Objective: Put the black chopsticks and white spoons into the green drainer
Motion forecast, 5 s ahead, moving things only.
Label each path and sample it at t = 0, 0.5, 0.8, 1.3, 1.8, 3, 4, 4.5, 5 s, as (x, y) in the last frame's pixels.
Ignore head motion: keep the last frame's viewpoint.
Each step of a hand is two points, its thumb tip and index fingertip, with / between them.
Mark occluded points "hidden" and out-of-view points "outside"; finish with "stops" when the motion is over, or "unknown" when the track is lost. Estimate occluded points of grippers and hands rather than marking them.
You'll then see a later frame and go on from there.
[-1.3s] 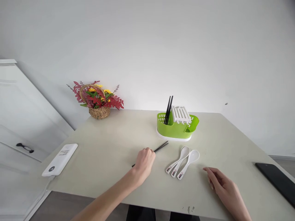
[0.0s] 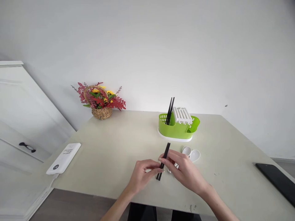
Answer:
pair of black chopsticks: (163, 161) (163, 169) (167, 172) (165, 102) (165, 108) hidden hidden hidden hidden
white spoon: (194, 158) (194, 158) (194, 158) (194, 158) (194, 158) (194, 158) (199, 166) (178, 103) (159, 109)
left hand: (163, 169)/(163, 171) (167, 156)/(166, 151) (173, 159)/(173, 161) (160, 85)/(155, 86) (169, 97)/(164, 98) (145, 119)/(146, 124) (151, 136)/(151, 142) (152, 138)/(151, 145) (152, 139)/(152, 146)
right hand: (163, 159)/(161, 164) (163, 165)/(167, 175) (166, 169)/(167, 178) (196, 170)/(201, 184) (213, 163)/(215, 176) (206, 162)/(206, 169) (204, 148)/(207, 160) (192, 96)/(193, 100) (163, 107)/(167, 111)

